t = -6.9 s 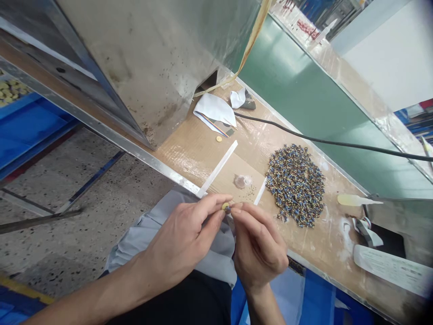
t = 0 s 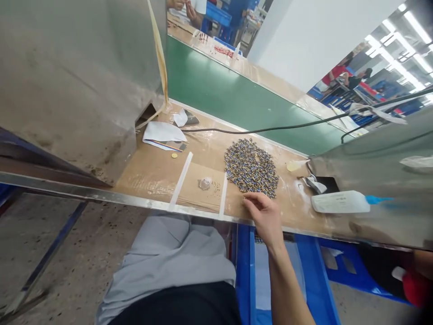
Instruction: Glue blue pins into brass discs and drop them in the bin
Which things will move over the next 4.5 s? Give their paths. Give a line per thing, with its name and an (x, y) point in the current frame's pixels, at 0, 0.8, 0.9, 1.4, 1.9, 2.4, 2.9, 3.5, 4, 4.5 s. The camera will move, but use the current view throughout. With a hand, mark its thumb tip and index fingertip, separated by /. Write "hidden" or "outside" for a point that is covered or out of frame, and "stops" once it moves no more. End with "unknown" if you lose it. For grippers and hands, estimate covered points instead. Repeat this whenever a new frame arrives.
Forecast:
brass disc: hidden hidden (165, 202) (168, 192) (173, 194) (174, 196) (175, 195) (186, 199) (193, 202) (194, 205)
blue pin: hidden (219, 184) (219, 184) (214, 182) (207, 181) (207, 181) (209, 180) (214, 188) (195, 200) (194, 203)
right hand: (246, 199)/(243, 197) (225, 185)/(222, 182) (224, 184)/(221, 181) (220, 182)/(217, 179) (215, 179)/(208, 178) (215, 180)/(207, 178) (217, 178)/(211, 177) (218, 188)/(214, 184) (203, 201)/(195, 198) (206, 204)/(193, 200)

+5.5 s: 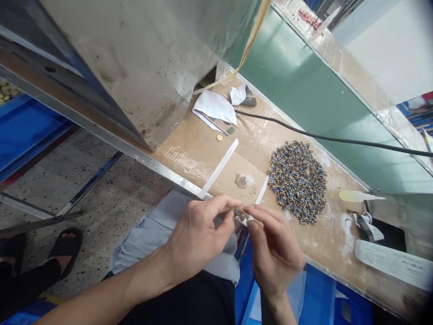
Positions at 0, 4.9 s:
right hand: (249, 220)/(248, 213) (266, 187)/(264, 183)

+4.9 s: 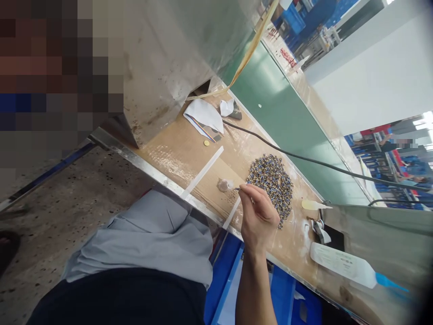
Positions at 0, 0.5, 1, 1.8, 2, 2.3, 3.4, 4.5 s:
brass disc: hidden hidden (188, 199) (189, 200) (192, 200) (210, 204) (213, 211) (223, 221)
blue pin: (237, 189) (234, 186) (232, 186) (236, 187) (242, 190) (224, 207) (217, 211) (225, 225)
right hand: (243, 192)/(242, 188) (241, 188)/(236, 185) (240, 189)/(234, 185) (244, 191)/(240, 186) (249, 192)/(245, 188) (231, 211)/(230, 207) (226, 219)/(221, 213) (225, 234)/(231, 233)

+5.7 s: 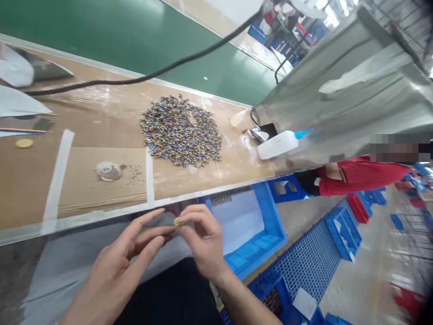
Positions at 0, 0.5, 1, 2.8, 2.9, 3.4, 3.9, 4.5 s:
blue pin: hidden hidden hidden hidden (182, 176) (115, 176) (84, 178) (87, 171)
right hand: (184, 221)/(183, 220) (235, 196)/(236, 198) (235, 194)/(236, 197) (183, 185)/(180, 182) (185, 181)/(180, 179) (128, 173)/(118, 172) (105, 172)/(75, 175) (102, 168)/(82, 166)

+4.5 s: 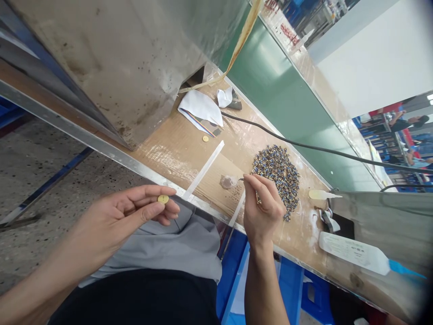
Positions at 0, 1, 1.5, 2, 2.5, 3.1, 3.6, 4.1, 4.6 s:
brass disc: (163, 199) (212, 207) (214, 208) (215, 211) (215, 212) (217, 211) (222, 212) (228, 213) (243, 231)
blue pin: (241, 180) (226, 210) (231, 210) (223, 213) (221, 213) (223, 213) (228, 214) (232, 216) (246, 237)
left hand: (163, 202)/(167, 191) (217, 212)/(228, 199) (221, 215)/(228, 203) (223, 215)/(220, 211) (223, 214)/(222, 213) (218, 215)/(223, 206) (214, 215)/(225, 209) (224, 222)/(233, 197) (233, 231)/(241, 241)
right hand: (249, 184)/(243, 176) (233, 213)/(233, 209) (236, 214)/(235, 209) (228, 217)/(229, 213) (227, 218)/(228, 213) (229, 219)/(228, 214) (228, 220)/(226, 214) (235, 225)/(241, 223) (246, 244)/(258, 248)

